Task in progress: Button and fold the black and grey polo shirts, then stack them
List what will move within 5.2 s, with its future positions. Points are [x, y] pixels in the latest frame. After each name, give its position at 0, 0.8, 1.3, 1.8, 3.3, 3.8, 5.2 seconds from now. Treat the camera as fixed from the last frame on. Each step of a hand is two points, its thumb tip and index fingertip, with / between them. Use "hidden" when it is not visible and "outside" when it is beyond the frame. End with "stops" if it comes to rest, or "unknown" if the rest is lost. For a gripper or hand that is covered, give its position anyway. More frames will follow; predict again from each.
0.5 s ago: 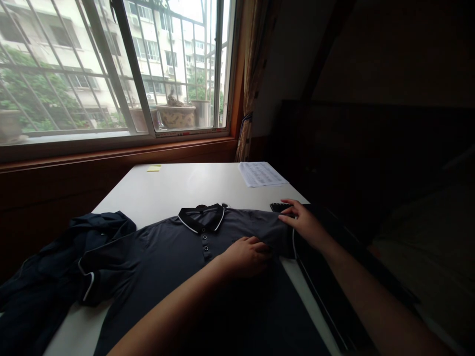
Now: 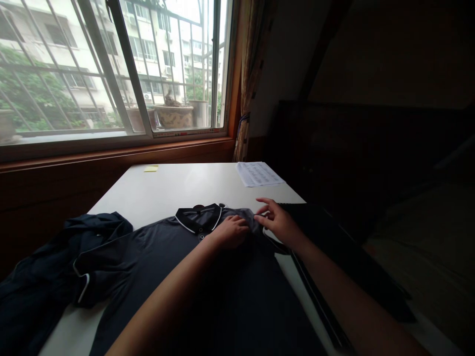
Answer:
left hand: [245, 237]/[252, 234] [242, 218]/[239, 204] [247, 218]/[240, 203] [241, 213]/[242, 204] [242, 212]/[243, 206] [240, 211]/[243, 207] [252, 240]/[253, 223]
right hand: [256, 217]/[256, 200] [272, 261]/[263, 254] [276, 261]/[267, 257] [282, 262]/[274, 262] [272, 254]/[266, 251] [276, 258]/[272, 262] [259, 281]/[255, 253]

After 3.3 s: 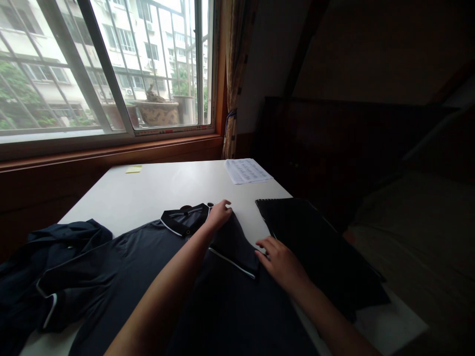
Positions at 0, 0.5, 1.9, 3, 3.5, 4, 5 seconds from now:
left hand: [231, 210]/[232, 204] [229, 209]/[232, 205] [241, 238]/[242, 221] [247, 249]/[246, 229] [238, 223]/[236, 210] [239, 231]/[244, 220] [230, 226]/[229, 205]
right hand: [260, 251]/[255, 248] [265, 255]/[261, 258] [248, 280]/[244, 251] unknown

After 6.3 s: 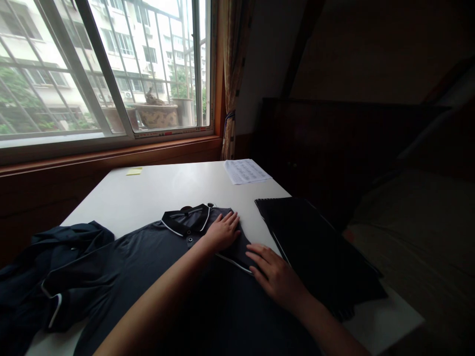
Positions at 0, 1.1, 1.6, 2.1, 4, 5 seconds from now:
left hand: [241, 232]/[241, 218] [230, 260]/[234, 239] [184, 278]/[191, 250] [168, 236]/[165, 222] [65, 273]/[57, 274] [129, 244]/[126, 244]
right hand: [253, 268]/[245, 255] [250, 260]/[243, 240] [217, 236]/[221, 220] [218, 237]/[222, 220] [160, 239]/[158, 239] [147, 240]/[140, 246]

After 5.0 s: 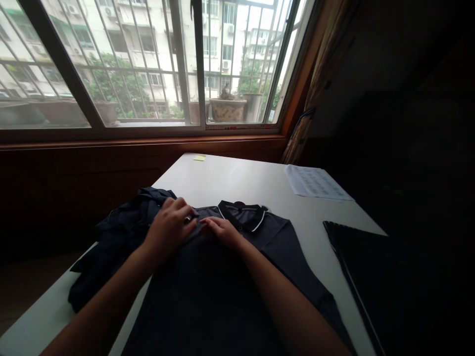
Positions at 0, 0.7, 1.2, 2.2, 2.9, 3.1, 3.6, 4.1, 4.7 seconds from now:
left hand: [197, 219]/[195, 218] [177, 282]/[192, 260] [188, 289]/[194, 288] [162, 266]/[170, 258] [158, 267]/[173, 252] [155, 269]/[176, 252] [164, 278]/[177, 274] [165, 279]/[177, 276] [167, 288]/[180, 281]
right hand: [207, 220]/[200, 223] [208, 227]/[210, 207] [210, 227]/[209, 208] [203, 215]/[205, 206] [199, 207]/[196, 196] [195, 205]/[196, 197] [196, 211]/[189, 203] [183, 230]/[181, 221] [194, 214]/[196, 203]

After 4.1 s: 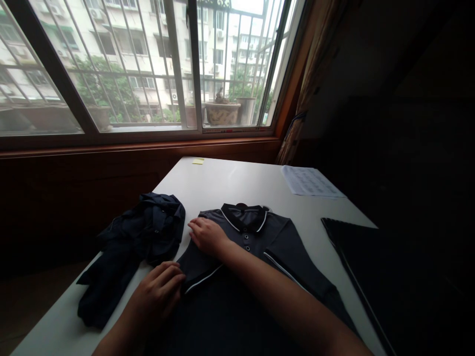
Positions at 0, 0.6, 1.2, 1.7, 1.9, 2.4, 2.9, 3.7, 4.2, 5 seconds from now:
left hand: [176, 285]/[189, 281] [180, 293]/[191, 285] [190, 274]/[202, 259] [222, 230]/[215, 215] [222, 229]/[215, 214] [226, 223]/[223, 209] [229, 231]/[227, 216] [217, 235]/[214, 220] [223, 239]/[224, 222] [227, 282]/[232, 254]
right hand: [190, 234]/[186, 226] [198, 217]/[199, 207] [233, 219]/[228, 208] [274, 239]/[276, 225] [271, 235]/[274, 222] [265, 229]/[266, 215] stops

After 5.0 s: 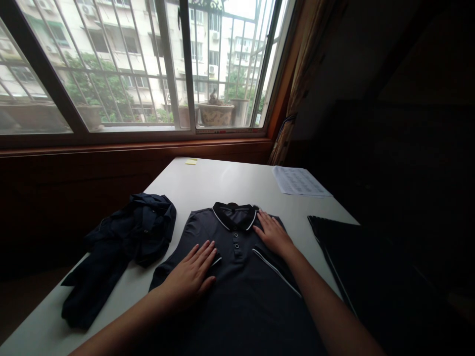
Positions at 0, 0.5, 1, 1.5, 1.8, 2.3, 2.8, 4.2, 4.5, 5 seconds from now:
left hand: [215, 279]/[221, 251] [198, 288]/[212, 265] [172, 302]/[193, 287] [167, 288]/[184, 278] [172, 282]/[185, 275] [161, 280]/[176, 259] [163, 270]/[170, 263] [157, 273]/[160, 271] [156, 272]/[160, 270] [155, 275]/[173, 257]
right hand: [254, 227]/[257, 214] [254, 227]/[257, 214] [245, 223]/[243, 224] [212, 249]/[209, 235] [215, 244]/[212, 231] [217, 247]/[214, 232] [198, 218]/[198, 211] [178, 297]/[179, 273] [179, 284]/[181, 277] [183, 290]/[183, 283]

